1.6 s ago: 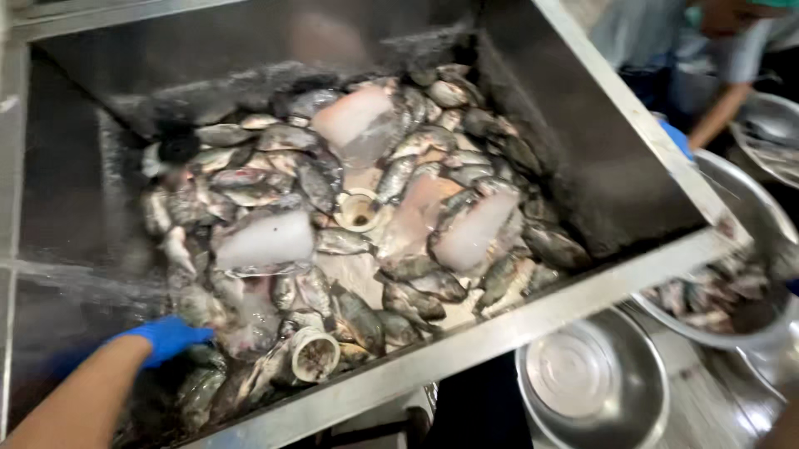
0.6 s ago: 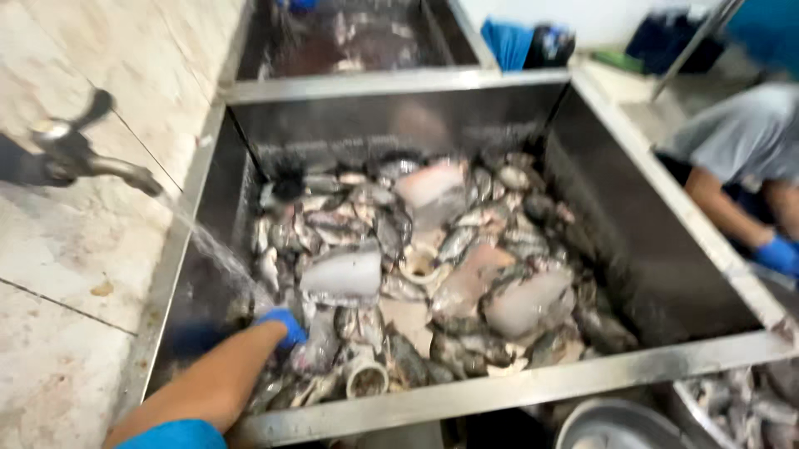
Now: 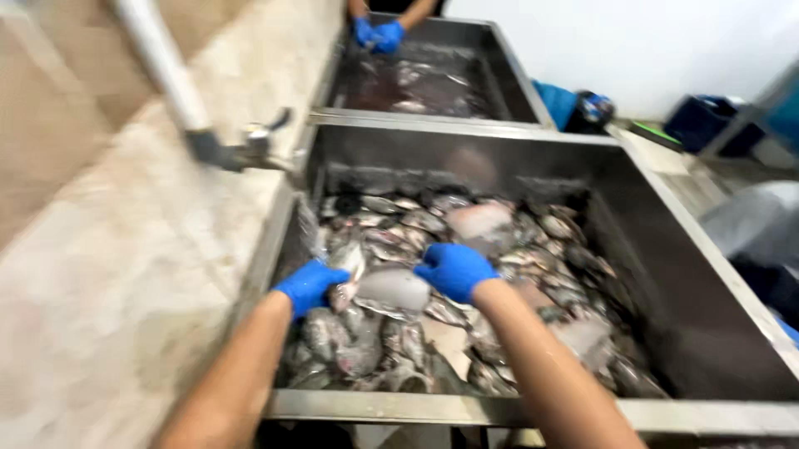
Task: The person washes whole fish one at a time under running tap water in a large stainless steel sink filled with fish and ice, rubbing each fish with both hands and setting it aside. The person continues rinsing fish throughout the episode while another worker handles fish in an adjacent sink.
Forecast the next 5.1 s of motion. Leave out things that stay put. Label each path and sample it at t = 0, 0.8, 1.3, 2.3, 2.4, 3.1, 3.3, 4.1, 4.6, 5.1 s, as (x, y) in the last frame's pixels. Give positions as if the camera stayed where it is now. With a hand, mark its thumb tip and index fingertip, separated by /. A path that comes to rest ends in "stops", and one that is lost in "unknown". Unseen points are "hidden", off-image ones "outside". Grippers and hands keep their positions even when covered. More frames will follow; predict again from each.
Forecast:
whole gray tilapia fish: (346, 271) (339, 249) (348, 253) (358, 239) (362, 239) (356, 240) (344, 226) (350, 243) (350, 241) (364, 244)
left hand: (348, 273)/(352, 274) (352, 262)/(359, 278) (358, 266)/(362, 279) (367, 277)/(367, 283) (369, 281)/(366, 281) (352, 257)/(356, 276) (346, 247)/(342, 253) (351, 252)/(336, 261) (340, 244)/(333, 259) (341, 248)/(336, 259)
right hand: (417, 271)/(427, 267) (350, 271)/(359, 267) (353, 275)/(363, 267) (366, 252)/(369, 245) (371, 252)/(376, 250) (358, 267)/(363, 249) (351, 261)/(350, 239) (346, 276)/(337, 277) (348, 275)/(346, 274) (350, 282)/(347, 283)

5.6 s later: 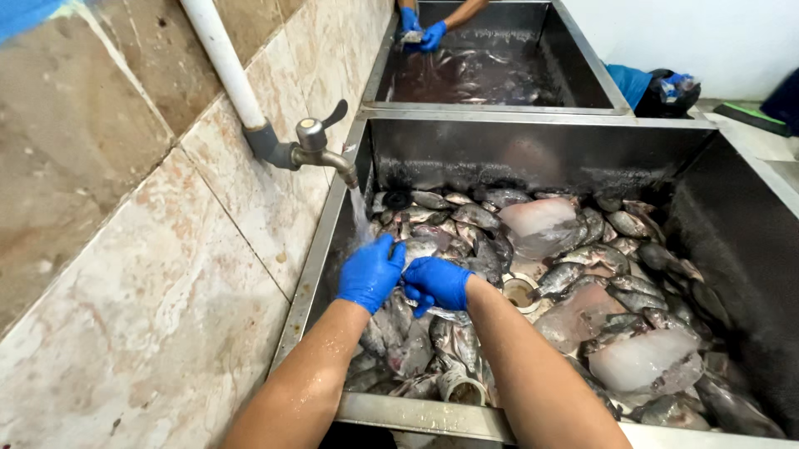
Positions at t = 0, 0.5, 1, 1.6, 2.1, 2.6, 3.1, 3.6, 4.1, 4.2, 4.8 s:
whole gray tilapia fish: (416, 249) (411, 242) (410, 239) (386, 218) (389, 222) (380, 227) (388, 235) (366, 214) (385, 221) (387, 219) (380, 224)
left hand: (404, 244)/(391, 247) (404, 259)/(398, 241) (391, 268)/(394, 238) (372, 227)/(379, 235) (391, 243)/(391, 247) (373, 241)/(372, 239) (398, 254)/(392, 241) (370, 222)/(371, 215) (388, 218)/(370, 217) (387, 219)/(379, 223) (362, 207)/(374, 211)
right hand: (400, 276)/(405, 288) (397, 260)/(407, 275) (398, 256)/(405, 271) (387, 238)/(404, 227) (390, 236)/(400, 236) (380, 249)/(382, 246) (392, 242)/(390, 237) (376, 251)/(383, 227) (393, 238)/(387, 235) (397, 231)/(397, 240) (393, 244)/(402, 240)

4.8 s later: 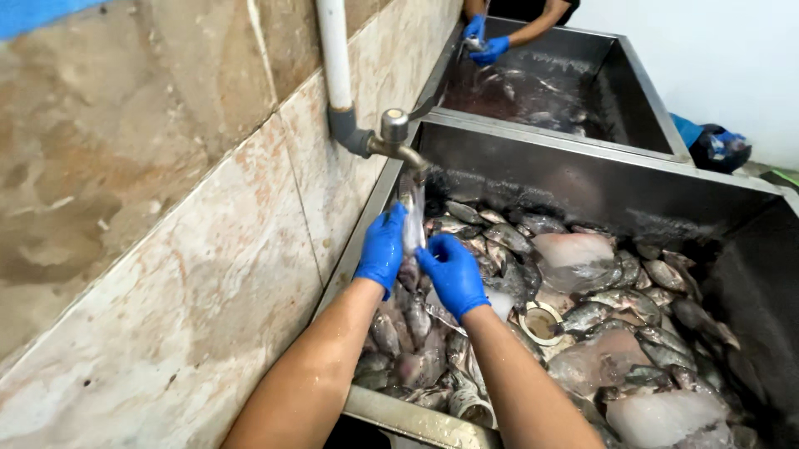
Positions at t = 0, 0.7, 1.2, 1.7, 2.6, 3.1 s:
whole gray tilapia fish: (412, 227) (425, 228) (526, 287) outside hidden hidden
left hand: (398, 207)/(407, 213) (432, 253)/(440, 256) (429, 272)/(424, 269) (364, 304)/(347, 311) (379, 297)/(354, 313) (431, 315)/(411, 326)
right hand: (423, 249)/(432, 247) (450, 248)/(454, 252) (545, 290)/(553, 285) outside outside (471, 415)/(459, 382)

